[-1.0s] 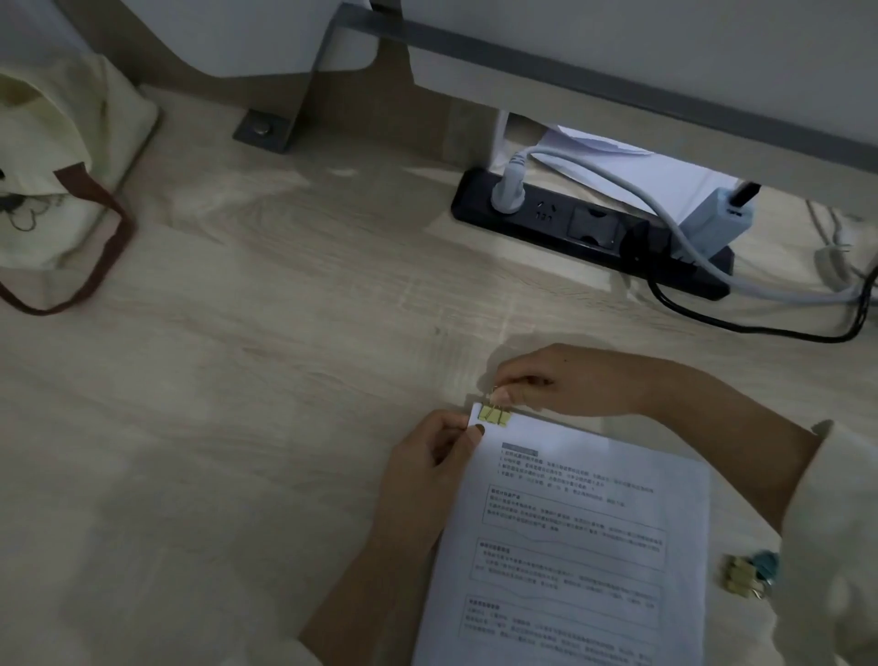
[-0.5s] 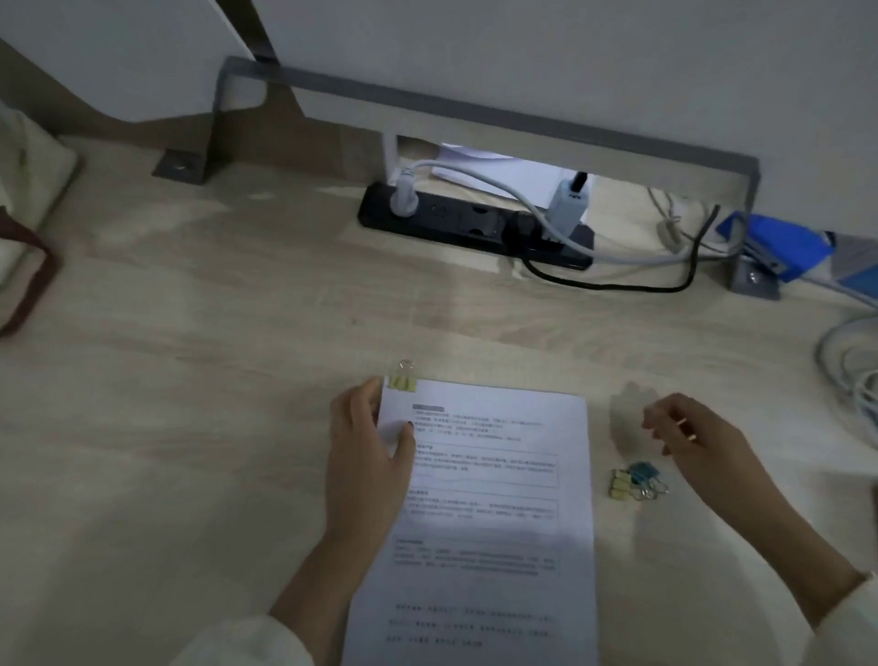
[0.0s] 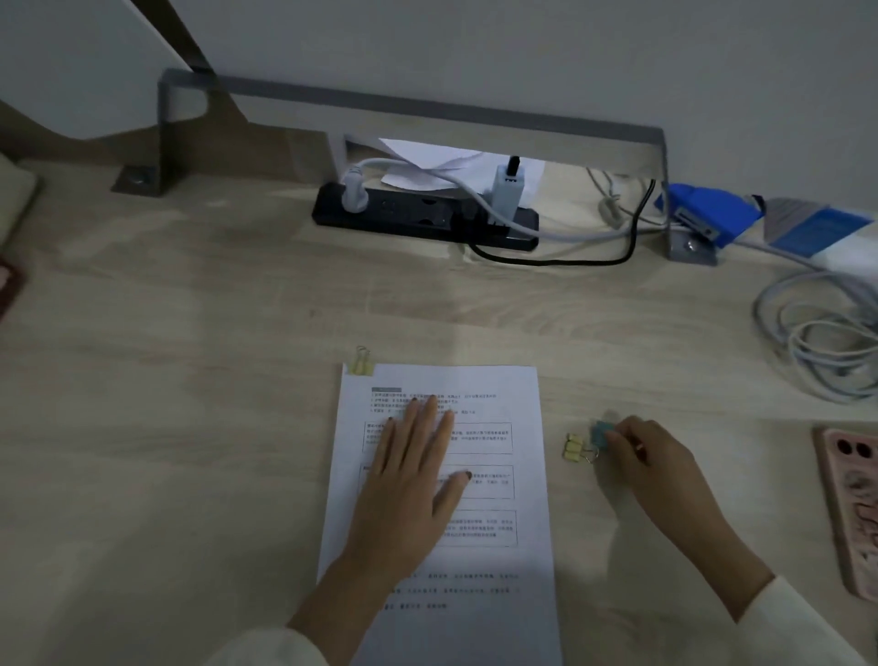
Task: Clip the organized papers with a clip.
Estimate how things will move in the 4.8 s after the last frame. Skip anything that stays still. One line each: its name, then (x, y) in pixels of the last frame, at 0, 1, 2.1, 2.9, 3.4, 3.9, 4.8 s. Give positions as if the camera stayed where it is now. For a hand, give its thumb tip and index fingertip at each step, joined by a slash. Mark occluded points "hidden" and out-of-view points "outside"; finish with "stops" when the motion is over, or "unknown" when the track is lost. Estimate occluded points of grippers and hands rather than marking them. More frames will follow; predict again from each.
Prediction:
stack of printed white papers: (439, 511) (439, 511) (421, 482) (438, 484) (438, 484) (424, 492) (416, 506)
teal binder clip: (601, 435) (462, 335) (438, 368) hidden hidden hidden hidden
yellow binder clip: (573, 448) (573, 448) (573, 448) (571, 450) (523, 394) (515, 395) (503, 397)
left hand: (462, 468)/(445, 411) (437, 352)/(428, 330) (429, 373)/(430, 352) (511, 392)/(494, 364) (522, 404)/(517, 383) (514, 393)/(513, 387) (491, 407)/(490, 405)
right hand: (608, 429)/(611, 448) (462, 309)/(481, 345) (430, 348)/(442, 368) (573, 440)/(597, 473) (525, 387)/(542, 404) (497, 371)/(529, 388) (485, 372)/(511, 389)

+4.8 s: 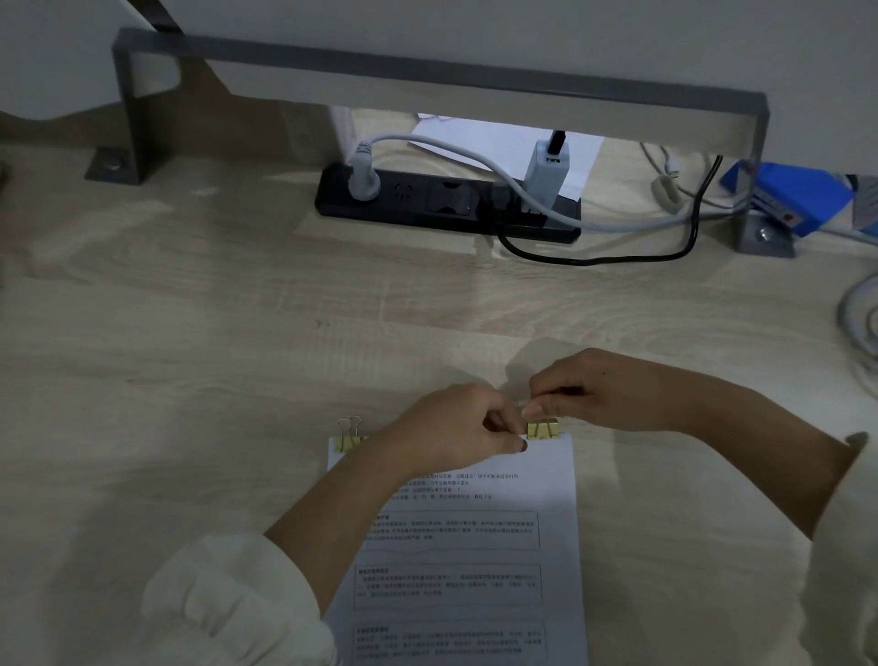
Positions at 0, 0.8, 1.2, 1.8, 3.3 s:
stack of printed white papers: (453, 607) (452, 607) (446, 609) (433, 608) (117, 395)
yellow binder clip: (543, 428) (539, 435) (535, 436) (517, 437) (288, 237)
left hand: (530, 442)/(527, 437) (526, 443)/(518, 434) (514, 440)/(513, 435) (504, 436)/(497, 428) (185, 411)/(169, 372)
right hand: (522, 400)/(552, 417) (510, 411)/(556, 424) (510, 406)/(546, 420) (494, 413)/(525, 429) (245, 403)/(253, 355)

